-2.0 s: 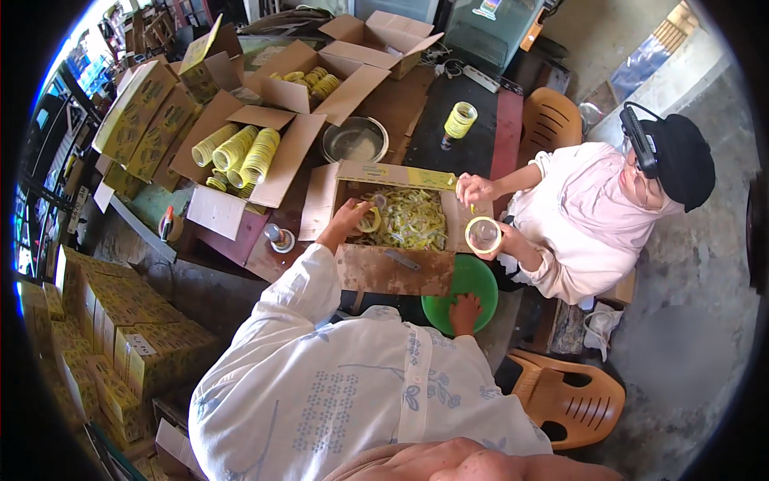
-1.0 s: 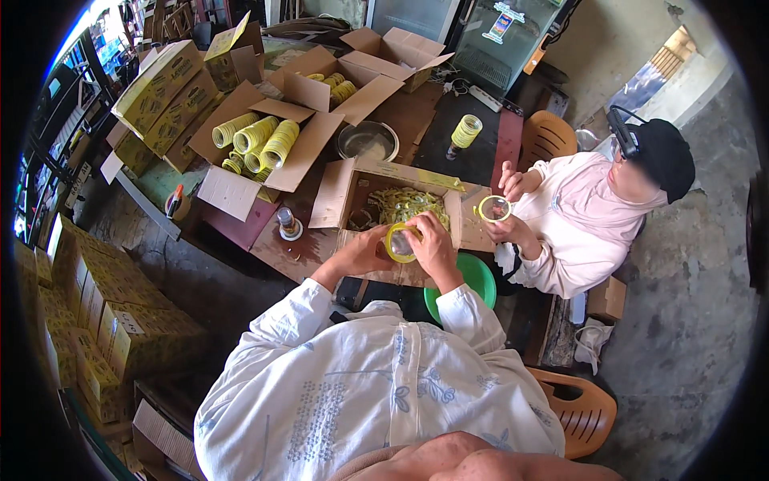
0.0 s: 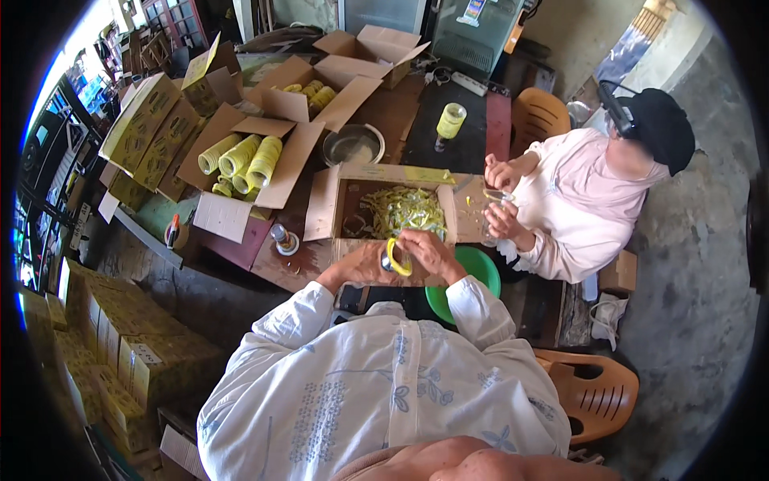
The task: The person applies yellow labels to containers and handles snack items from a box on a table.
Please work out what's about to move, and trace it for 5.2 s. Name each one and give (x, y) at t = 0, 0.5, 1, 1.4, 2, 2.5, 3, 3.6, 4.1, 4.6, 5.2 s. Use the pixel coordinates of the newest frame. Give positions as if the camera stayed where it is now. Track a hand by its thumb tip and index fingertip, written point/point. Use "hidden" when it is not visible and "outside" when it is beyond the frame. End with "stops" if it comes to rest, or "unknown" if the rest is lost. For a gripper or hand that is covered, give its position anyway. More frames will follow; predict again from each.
clear plastic cup with yellow rim: (395, 257) (390, 259) (378, 240) (390, 242) (400, 242) (401, 246) (393, 253) (395, 254) (397, 254) (403, 244) (390, 262)
left hand: (396, 281)/(394, 257) (394, 277)/(382, 246) (382, 257)/(369, 227) (398, 264)/(384, 230) (403, 261)/(392, 237) (403, 262)/(391, 243) (392, 275)/(394, 246) (393, 274)/(390, 263) (396, 273)/(395, 255) (410, 262)/(404, 239) (380, 269)/(374, 266)
right hand: (400, 243)/(403, 243) (427, 216)/(426, 221) (391, 227)/(397, 220) (394, 234)/(397, 228) (399, 224)/(398, 225) (402, 227)/(400, 230) (393, 239)/(392, 235) (396, 239)/(397, 238) (397, 235)/(399, 235) (402, 230)/(407, 226) (397, 248)/(395, 246)

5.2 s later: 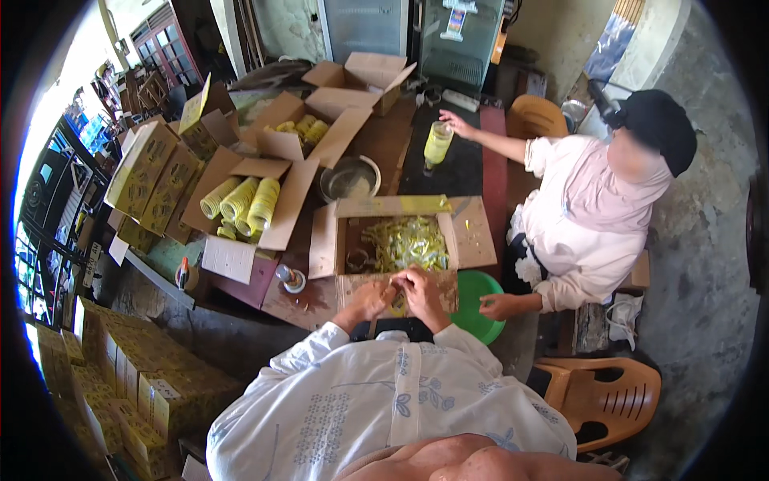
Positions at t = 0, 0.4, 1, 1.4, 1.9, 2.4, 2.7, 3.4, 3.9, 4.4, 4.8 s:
clear plastic cup with yellow rim: (394, 292) (408, 288) (412, 288) (409, 290) (409, 285) (400, 275) (398, 272) (405, 272) (398, 274) (395, 282) (386, 287)
left hand: (386, 299)/(380, 297) (405, 288)/(398, 288) (411, 289)/(405, 289) (407, 293)/(401, 292) (404, 280)/(402, 268) (405, 289)/(398, 262) (404, 285)/(396, 262) (411, 296)/(404, 263) (402, 290)/(403, 283) (395, 298)/(395, 290) (386, 303)/(384, 298)
right hand: (400, 279)/(398, 277) (411, 272)/(416, 270) (419, 274)/(422, 272) (415, 275)/(417, 274) (418, 267)/(416, 269) (410, 276)/(420, 275) (410, 276)/(416, 284) (419, 275)/(422, 286) (414, 275)/(422, 282) (413, 281)/(417, 287) (407, 285)/(411, 291)

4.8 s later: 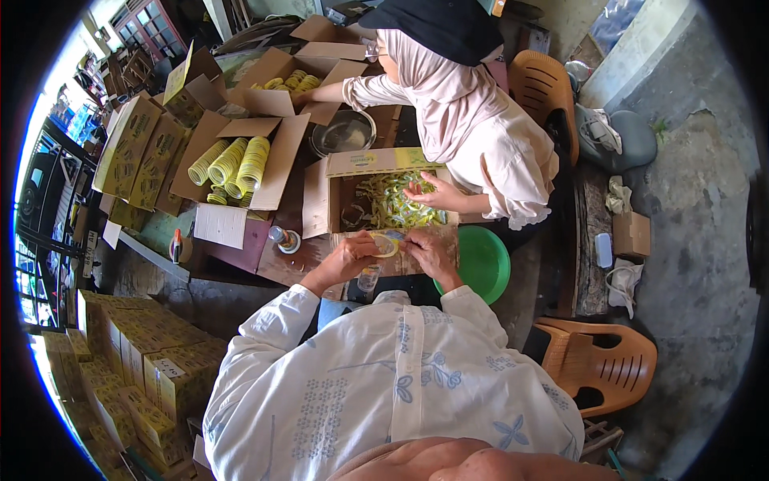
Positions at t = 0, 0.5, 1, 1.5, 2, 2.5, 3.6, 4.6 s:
clear plastic cup with yellow rim: (380, 247) (386, 236) (364, 231) (375, 221) (372, 219) (374, 217) (383, 224) (381, 224)
small knife: (398, 238) (406, 233) (407, 239) (402, 239) (399, 243) (413, 228) (405, 229) (402, 230)
left hand: (380, 263)/(378, 258) (397, 255)/(385, 216) (375, 247)/(356, 219) (386, 234)/(372, 210) (388, 229)/(373, 211) (389, 228)/(374, 211) (393, 232)/(380, 218) (391, 235)/(379, 220)
right hand: (401, 243)/(406, 249) (409, 235)/(410, 241) (425, 245)/(429, 239) (411, 245)/(418, 238) (409, 251)/(413, 243) (422, 233)/(422, 229) (414, 238)/(411, 233) (410, 238)/(407, 231)

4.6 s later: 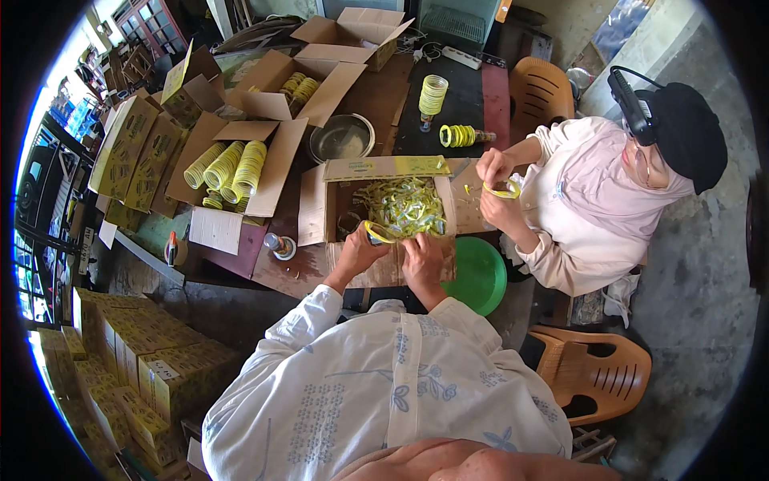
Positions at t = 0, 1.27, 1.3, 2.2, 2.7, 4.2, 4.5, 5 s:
clear plastic cup with yellow rim: (379, 234) (381, 251) (380, 253) (380, 249) (371, 238) (360, 234) (365, 235) (372, 238)
left hand: (389, 246)/(376, 230) (389, 266)/(381, 230) (389, 267)/(381, 230) (397, 260)/(386, 239) (389, 252)/(367, 221) (372, 249)/(367, 242) (376, 250)/(374, 244) (383, 252)/(380, 248)
right hand: (408, 249)/(405, 242) (395, 252)/(396, 253) (394, 252)/(395, 253) (397, 248)/(406, 251) (412, 245)/(416, 245) (411, 256)/(419, 252) (412, 255)/(411, 249) (407, 262)/(403, 253)

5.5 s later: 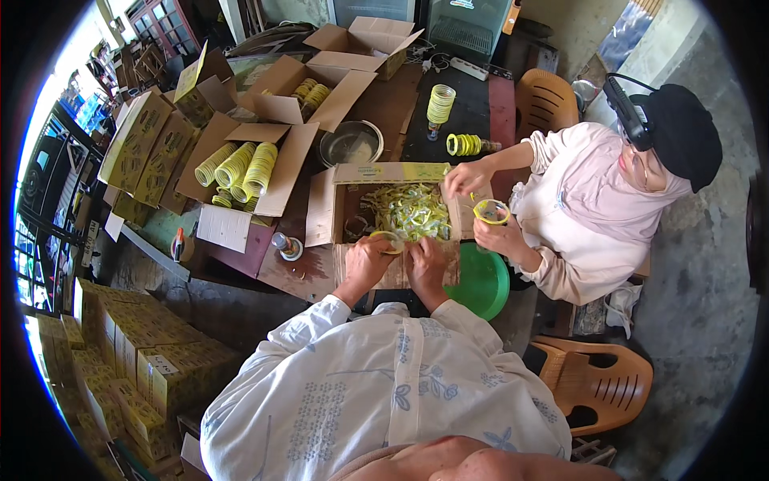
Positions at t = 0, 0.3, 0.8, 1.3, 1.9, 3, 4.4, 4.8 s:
clear plastic cup with yellow rim: (386, 243) (379, 238) (388, 240) (384, 254) (334, 231) (358, 227) (368, 235) (373, 237)
small knife: (407, 245) (410, 246) (408, 241) hidden hidden (414, 253) (387, 251) (389, 250)
left hand: (396, 255)/(391, 251) (388, 253)/(383, 246) (394, 258)/(394, 243) (399, 263)/(382, 237) (352, 237)/(328, 219) (362, 242)/(360, 222) (371, 248)/(361, 216) (377, 255)/(364, 221)
right hand: (412, 251)/(410, 246) (415, 257)/(418, 250) (405, 245)/(406, 240) (407, 253)/(404, 251) (391, 261)/(390, 257) (413, 232)/(416, 227) (399, 261)/(394, 255) (396, 262)/(392, 253)

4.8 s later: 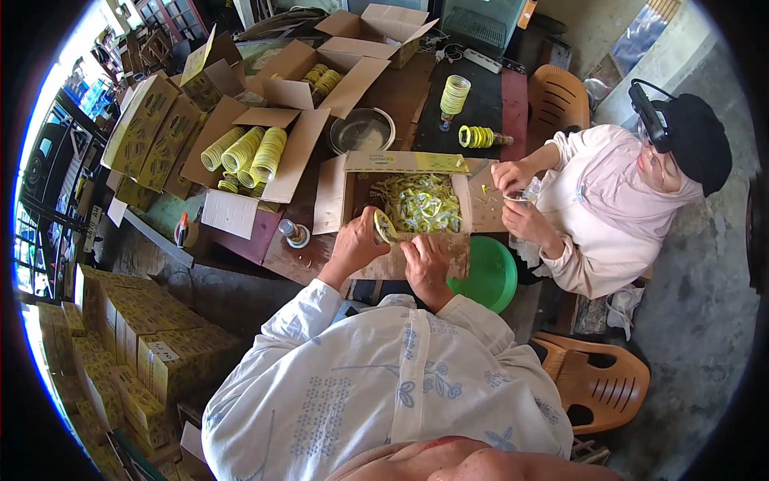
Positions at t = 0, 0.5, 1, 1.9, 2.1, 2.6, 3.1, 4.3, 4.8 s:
clear plastic cup with yellow rim: (383, 227) (380, 230) (384, 230) (393, 232) (387, 229) (389, 231) (408, 260) (410, 228) (402, 239)
small knife: (400, 240) (399, 241) (402, 240) (407, 241) (406, 238) (416, 239) hidden hidden (417, 238)
left hand: (387, 245)/(375, 210) (387, 243)/(380, 220) (386, 242)/(382, 224) (401, 248)/(394, 226) (395, 244)/(391, 226) (393, 245)/(387, 224) (411, 281)/(403, 241) (415, 252)/(404, 217) (399, 235)/(401, 225)
right hand: (407, 253)/(403, 244) (411, 252)/(406, 244) (412, 248)/(409, 244) (417, 252)/(415, 248) (414, 242)/(415, 239) (423, 238)/(427, 233) (412, 256)/(419, 246) (430, 225)/(432, 224) (412, 237)/(418, 237)

